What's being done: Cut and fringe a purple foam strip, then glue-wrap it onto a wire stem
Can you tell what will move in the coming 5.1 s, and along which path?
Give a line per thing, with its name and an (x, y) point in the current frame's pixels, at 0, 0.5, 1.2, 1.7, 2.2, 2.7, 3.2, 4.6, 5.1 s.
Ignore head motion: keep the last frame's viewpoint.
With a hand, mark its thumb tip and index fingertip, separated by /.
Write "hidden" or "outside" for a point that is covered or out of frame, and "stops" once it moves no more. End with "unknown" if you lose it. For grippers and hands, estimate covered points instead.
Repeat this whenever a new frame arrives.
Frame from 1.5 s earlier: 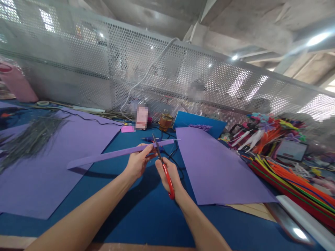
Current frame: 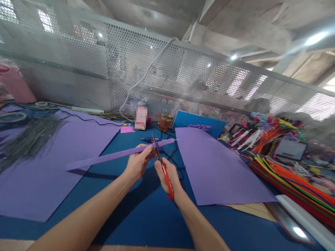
long purple foam strip: (121, 154) (120, 154) (120, 153) (120, 152) (121, 154) (121, 153) (128, 146) (135, 147) (135, 147)
left hand: (154, 146)/(151, 149) (154, 146)/(151, 149) (152, 146)/(150, 148) (151, 144)/(148, 148) (152, 146)/(150, 149) (153, 146)/(150, 148) (149, 143)/(144, 148) (148, 115)/(135, 103) (136, 123)/(139, 113)
right hand: (154, 162)/(157, 169) (154, 161)/(158, 170) (154, 160)/(158, 170) (150, 168)/(154, 165) (152, 164)/(155, 168) (153, 162)/(157, 170) (159, 157)/(163, 167) (159, 154)/(162, 164) (158, 157)/(161, 165)

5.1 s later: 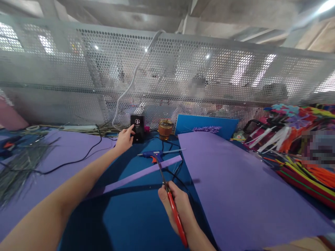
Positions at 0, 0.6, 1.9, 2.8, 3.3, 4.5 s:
left hand: (132, 137)/(134, 125) (133, 137)/(137, 125) (145, 131)/(129, 117) (133, 137)/(134, 124) (134, 134)/(136, 121) (158, 187)/(158, 186)

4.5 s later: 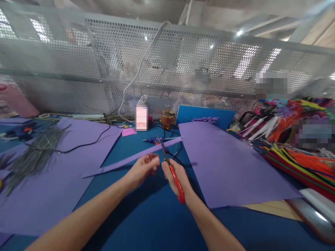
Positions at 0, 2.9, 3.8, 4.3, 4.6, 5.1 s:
long purple foam strip: (132, 158) (128, 162) (128, 152) stops
left hand: (161, 160)/(161, 160) (156, 154)/(155, 157) (156, 147)/(154, 150) (157, 148)/(155, 150) stops

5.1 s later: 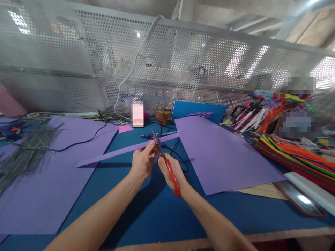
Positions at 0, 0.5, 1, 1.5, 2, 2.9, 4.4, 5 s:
right hand: (156, 158)/(158, 165) (157, 157)/(157, 165) (157, 159)/(157, 164) (151, 166)/(155, 160) (155, 160)/(158, 164) (157, 158)/(158, 166) (157, 160)/(155, 161) (157, 161)/(155, 159)

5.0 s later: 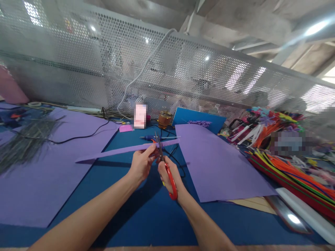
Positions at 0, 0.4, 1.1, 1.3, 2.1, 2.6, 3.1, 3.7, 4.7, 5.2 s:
right hand: (157, 162)/(154, 161) (155, 166)/(155, 161) (155, 162)/(156, 167) (155, 162)/(156, 168) (155, 162)/(158, 170) (155, 167)/(154, 163) (153, 164)/(154, 163) (155, 162)/(157, 167) (156, 165)/(153, 161) (156, 163)/(153, 163)

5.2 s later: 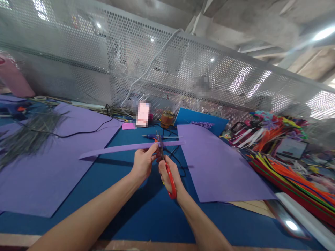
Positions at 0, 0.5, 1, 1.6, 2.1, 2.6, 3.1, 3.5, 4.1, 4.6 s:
long purple foam strip: (131, 146) (131, 147) (132, 144) (132, 145) (132, 147) (131, 147) (131, 144) (140, 135) (139, 135) (137, 134)
red-handled scissors: (166, 165) (166, 164) (164, 164) (164, 164) (164, 164) (164, 165) (165, 163) (166, 158) (164, 154) (162, 151)
left hand: (160, 143)/(158, 147) (159, 143)/(157, 148) (156, 140)/(154, 145) (158, 142)/(156, 145) (158, 142)/(156, 146) (157, 142)/(156, 146) (157, 141)/(154, 145) (163, 135)/(160, 137) (159, 134)/(157, 137) (157, 133)/(155, 136)
right hand: (158, 161)/(155, 161) (159, 160)/(154, 161) (155, 166)/(154, 161) (153, 165)/(156, 163) (155, 160)/(156, 166) (155, 160)/(155, 165) (157, 162)/(155, 162) (155, 159)/(158, 155) (158, 145)/(156, 154) (156, 143)/(153, 153)

